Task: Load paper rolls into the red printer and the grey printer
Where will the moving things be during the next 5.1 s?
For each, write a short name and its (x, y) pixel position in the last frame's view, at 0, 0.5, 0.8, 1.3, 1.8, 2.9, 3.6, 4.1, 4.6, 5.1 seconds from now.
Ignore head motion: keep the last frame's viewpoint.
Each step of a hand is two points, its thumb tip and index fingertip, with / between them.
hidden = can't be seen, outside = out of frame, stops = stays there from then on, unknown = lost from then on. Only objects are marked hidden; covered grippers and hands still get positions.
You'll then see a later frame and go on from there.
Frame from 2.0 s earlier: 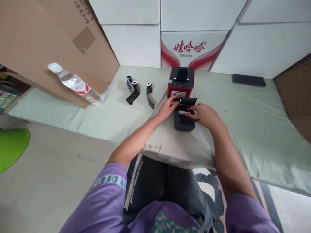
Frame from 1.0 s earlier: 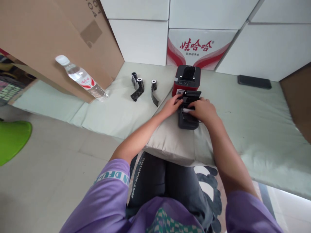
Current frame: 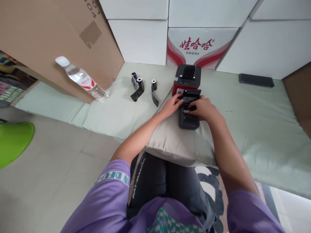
thick black paper roll: (190, 111) (192, 106) (194, 100) (179, 94) (143, 68) (151, 76) stops
black paper roll: (140, 84) (140, 84) (140, 84) (140, 84) (140, 84) (141, 85) (171, 101) (185, 96) (188, 91) (197, 99)
left hand: (184, 100)/(184, 95) (182, 102)/(184, 96) (181, 95)/(181, 94) (177, 99)/(176, 94) (145, 69)/(143, 64) (143, 84)/(141, 80) (189, 104)/(191, 102) (193, 109)/(197, 105) (192, 105)/(202, 100) (191, 109)/(195, 105)
right hand: (188, 113)/(187, 108) (190, 110)/(189, 104) (193, 104)/(191, 98) (183, 106)/(187, 95) (182, 107)/(182, 99) (183, 108)/(181, 100) (215, 95)/(217, 90) (223, 98)/(226, 93) (217, 98)/(218, 94) (217, 99)/(219, 94)

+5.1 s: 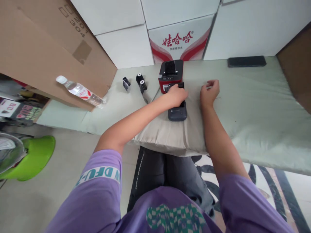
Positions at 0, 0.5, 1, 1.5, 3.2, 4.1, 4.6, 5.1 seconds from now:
grey printer: (177, 110) (178, 108) (178, 109) (178, 109) hidden (203, 79) stops
red printer: (171, 75) (171, 75) (171, 75) (171, 75) (171, 75) (172, 77) (174, 85) (173, 100)
black paper roll: (172, 91) (180, 98) hidden hidden hidden hidden hidden hidden
left hand: (178, 102)/(183, 97) (174, 101)/(181, 89) (177, 108)/(178, 109) (175, 102)/(176, 96) (166, 92)/(170, 92) (158, 77)/(160, 76) (160, 86)/(166, 79) (159, 100)/(162, 93)
right hand: (206, 88)/(207, 83) (204, 83)/(205, 81) (180, 89)/(181, 95) (178, 95)/(177, 97) unknown

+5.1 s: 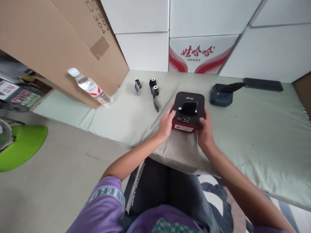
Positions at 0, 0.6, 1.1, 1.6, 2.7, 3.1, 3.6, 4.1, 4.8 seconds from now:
thick black paper roll: (153, 83) (153, 83) (153, 83) (153, 83) (153, 83) (153, 83) (153, 83) (154, 81) (194, 99)
thin white paper roll with black tail: hidden hidden hidden (186, 110) (162, 81) (138, 83) (142, 83) (143, 84) (146, 86)
left hand: (174, 110)/(177, 102) (178, 108)/(179, 94) (175, 111)/(177, 94) (172, 98)/(177, 107) (161, 85)/(164, 79) (144, 80)/(138, 80) (149, 83)/(141, 81) (162, 82)/(156, 81) (191, 104)/(191, 96)
right hand: (199, 117)/(201, 104) (207, 106)/(201, 98) (209, 105)/(205, 101) (208, 106)/(204, 102) (204, 105)/(200, 104) stops

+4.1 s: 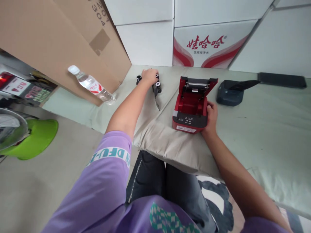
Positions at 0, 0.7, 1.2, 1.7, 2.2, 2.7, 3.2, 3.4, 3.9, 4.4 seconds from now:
thick black paper roll: (156, 77) (199, 101) (192, 107) (191, 107) (192, 110) (195, 112) hidden hidden hidden hidden
left hand: (164, 78)/(159, 77) (194, 104)/(194, 96) (184, 107)/(188, 103) (179, 105)/(186, 106) (181, 106)/(186, 106) (186, 112)/(187, 114) (187, 113)/(189, 114) (189, 111)/(190, 112) (181, 104)/(181, 90) (181, 105)/(179, 90)
right hand: (208, 104)/(204, 103) (208, 104)/(203, 103) (207, 103)/(204, 103) (207, 103)/(203, 103) (207, 103)/(203, 103) (209, 101)/(206, 94) (216, 98)/(206, 93) (211, 100)/(204, 101) (200, 107)/(200, 95) (199, 108)/(201, 95)

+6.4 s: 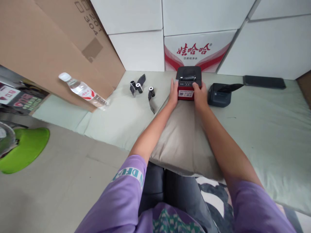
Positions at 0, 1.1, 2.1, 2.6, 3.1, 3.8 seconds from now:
grey printer: (220, 96) (185, 116) (184, 119) (182, 119) stops
right hand: (193, 84)/(195, 81) (173, 126)/(193, 109) (180, 126)/(194, 107) (183, 124)/(189, 106) unknown

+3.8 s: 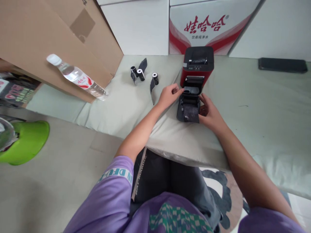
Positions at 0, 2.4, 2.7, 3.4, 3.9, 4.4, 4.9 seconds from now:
thin white paper roll with black tail: (140, 74) (143, 60) (170, 76) (192, 95) (193, 95) (191, 101) (192, 100)
left hand: (186, 87)/(179, 94) (154, 56)/(144, 54) (171, 68)/(170, 64) (190, 95)/(192, 91) (189, 97)/(193, 92) (187, 99)/(193, 97) (192, 95)/(187, 100)

